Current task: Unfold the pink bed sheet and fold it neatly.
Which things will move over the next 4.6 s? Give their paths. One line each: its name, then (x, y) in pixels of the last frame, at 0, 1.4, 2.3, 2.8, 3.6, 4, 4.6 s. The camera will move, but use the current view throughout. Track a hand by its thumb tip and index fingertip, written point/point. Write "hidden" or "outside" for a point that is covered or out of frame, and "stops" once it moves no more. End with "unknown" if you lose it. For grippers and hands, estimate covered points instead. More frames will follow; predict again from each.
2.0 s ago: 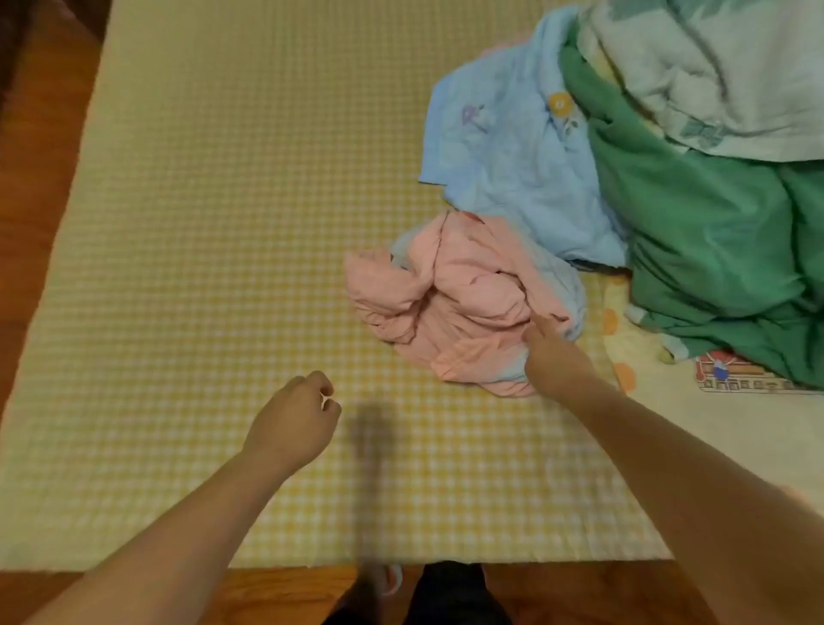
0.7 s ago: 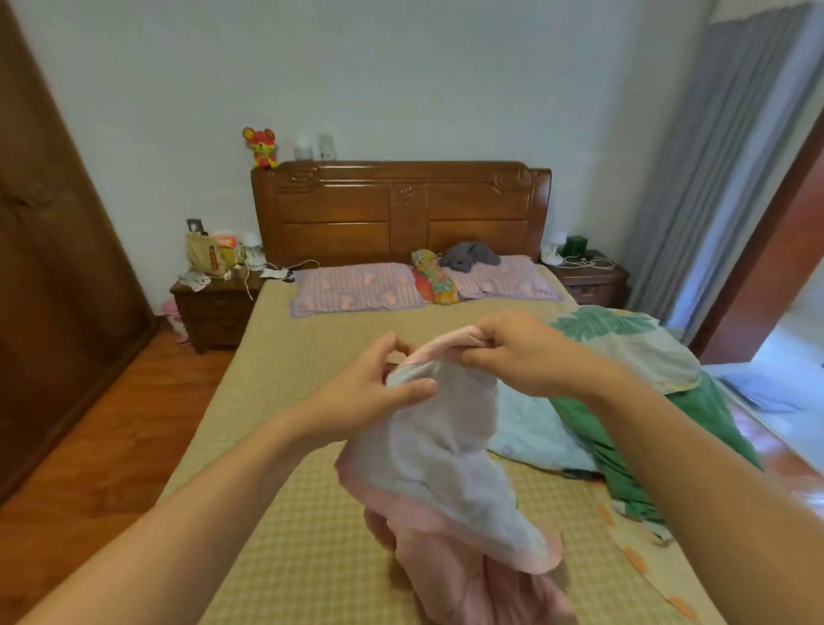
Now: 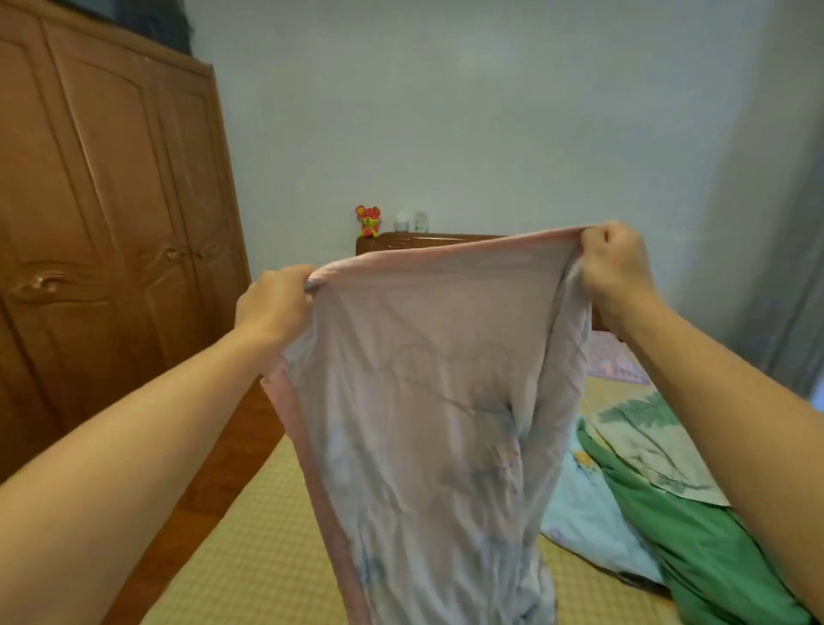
pink bed sheet with pale blue underside: (431, 419) (427, 604) (416, 365) (363, 390) (356, 551) (352, 552) (346, 495)
left hand: (304, 285)/(311, 292) (260, 532)/(265, 532) (247, 242)/(244, 233) (191, 413)/(208, 396) outside (188, 613)/(192, 586) (287, 549)/(305, 530)
right hand: (590, 235)/(585, 254) (626, 550)/(623, 532) (607, 276)/(611, 270) (577, 464)/(563, 441) outside outside (335, 528)/(318, 515)

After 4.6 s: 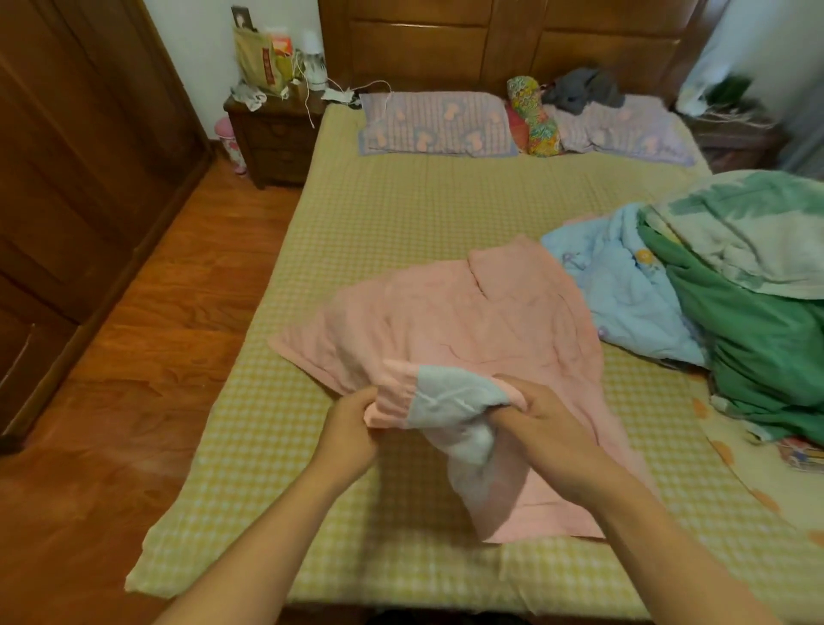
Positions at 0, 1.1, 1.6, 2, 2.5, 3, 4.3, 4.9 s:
pink bed sheet with pale blue underside: (470, 354) (555, 351) (496, 478) (505, 315) outside (475, 232) (460, 373) (455, 395)
left hand: (388, 415)/(409, 394) (356, 350)/(376, 342) (301, 586)/(299, 580) unknown
right hand: (484, 408)/(458, 397) (808, 205)/(821, 183) unknown

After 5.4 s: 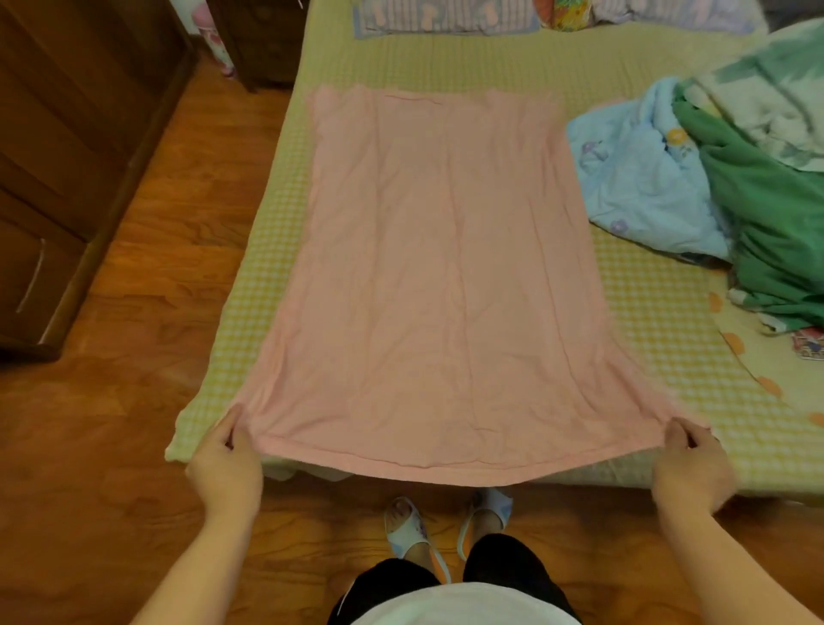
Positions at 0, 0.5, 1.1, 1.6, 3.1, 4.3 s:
pink bed sheet with pale blue underside: (444, 283) (423, 242) (407, 247) (418, 244) (797, 19) (811, 119)
left hand: (242, 427)/(240, 410) (411, 415)/(418, 402) (404, 414)/(412, 401) (419, 414)/(434, 409) (791, 11)/(781, 68) (622, 164)/(615, 185)
right hand: (680, 430)/(674, 422) (430, 432)/(414, 412) (414, 413)/(403, 413) (429, 432)/(420, 397) unknown

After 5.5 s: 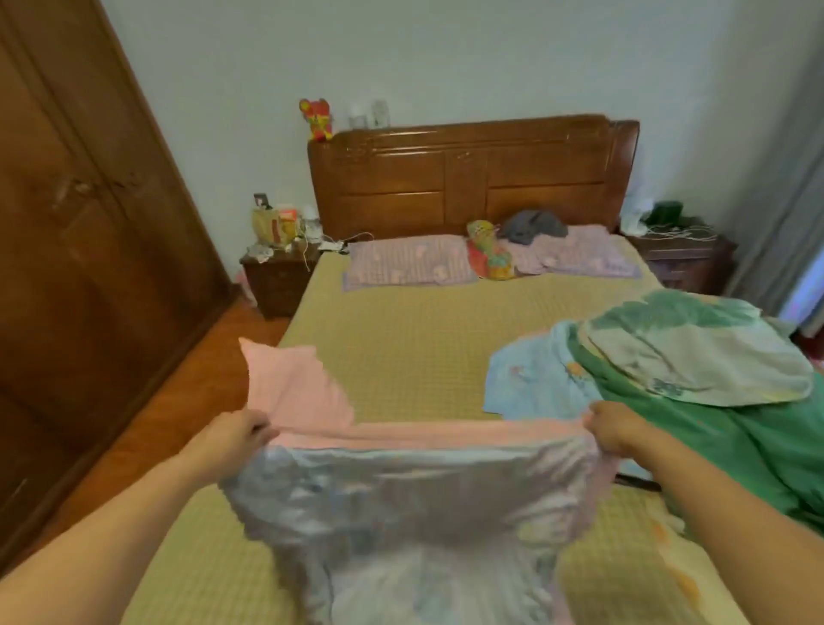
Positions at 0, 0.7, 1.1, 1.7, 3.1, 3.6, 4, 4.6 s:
pink bed sheet with pale blue underside: (418, 503) (459, 472) (472, 545) (494, 472) (520, 428) (487, 484) (487, 504) (467, 431)
left hand: (278, 431)/(262, 448) (365, 439)/(343, 462) (484, 458)/(482, 465) (423, 481)/(426, 486) (498, 578)/(501, 582) (465, 505)/(482, 482) (486, 453)/(474, 474) (396, 445)/(372, 481)
right hand: (579, 425)/(580, 436) (720, 327)/(718, 328) (500, 467)/(473, 447) (640, 287)/(645, 311) (601, 222)/(578, 217) (561, 309)/(540, 317) (548, 321)/(528, 329) (634, 157)/(616, 159)

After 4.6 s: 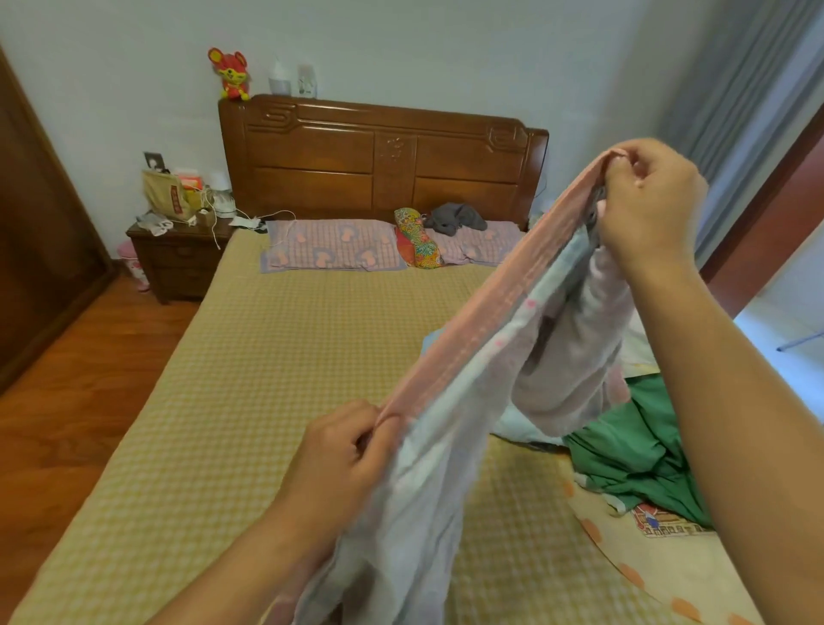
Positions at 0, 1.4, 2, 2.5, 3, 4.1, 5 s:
pink bed sheet with pale blue underside: (470, 399) (454, 445) (397, 534) (385, 403) (384, 608) (361, 530) (387, 421)
left hand: (394, 419)/(373, 456) (287, 588)/(303, 577) outside (154, 321)/(174, 312) (141, 575)/(147, 583) (127, 491)/(139, 496) (123, 334)/(124, 327)
right hand: (622, 151)/(601, 152) (545, 304)/(538, 318) (552, 427)/(556, 442) (560, 295)/(563, 308) (553, 514)/(568, 529) (516, 451)/(517, 455) (562, 316)/(560, 327)

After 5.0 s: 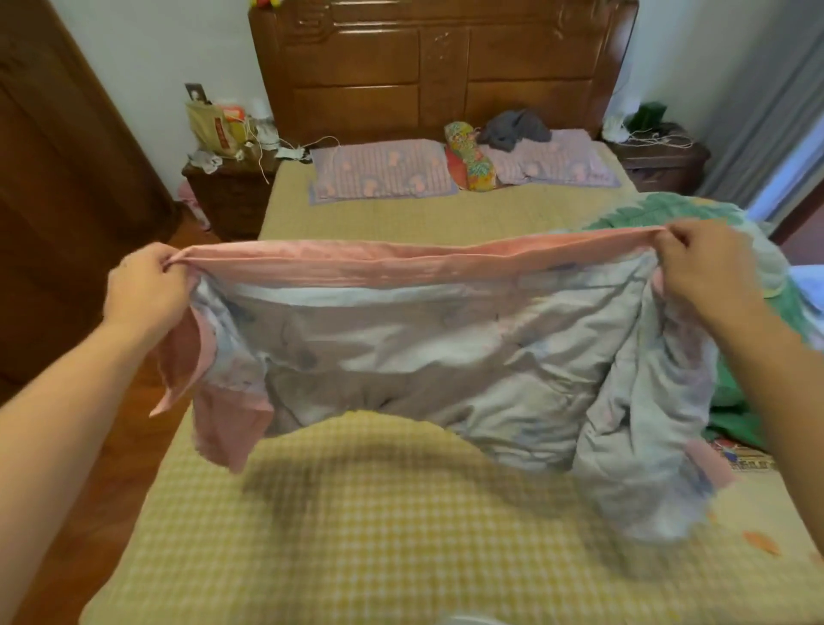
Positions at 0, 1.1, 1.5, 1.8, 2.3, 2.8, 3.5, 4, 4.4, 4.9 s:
pink bed sheet with pale blue underside: (451, 348) (434, 412) (439, 464) (468, 422) (482, 395) (478, 416) (487, 414) (472, 416) (453, 404) (414, 507)
left hand: (183, 262)/(183, 255) (405, 379)/(389, 401) (384, 459)/(376, 440) (371, 480)/(363, 475) (458, 434)/(457, 423) (423, 442)/(409, 416) (409, 466)/(420, 435) (464, 471)/(457, 467) (309, 337)/(306, 353) (254, 434)/(259, 424)
right hand: (665, 225)/(660, 240) (466, 405)/(459, 348) (482, 383)/(494, 391) (503, 329)/(511, 345) (507, 320)/(525, 335) (503, 320)/(524, 339) (531, 308)/(550, 330) (504, 312)/(518, 331) (518, 360)/(538, 365) (564, 515)/(578, 494)

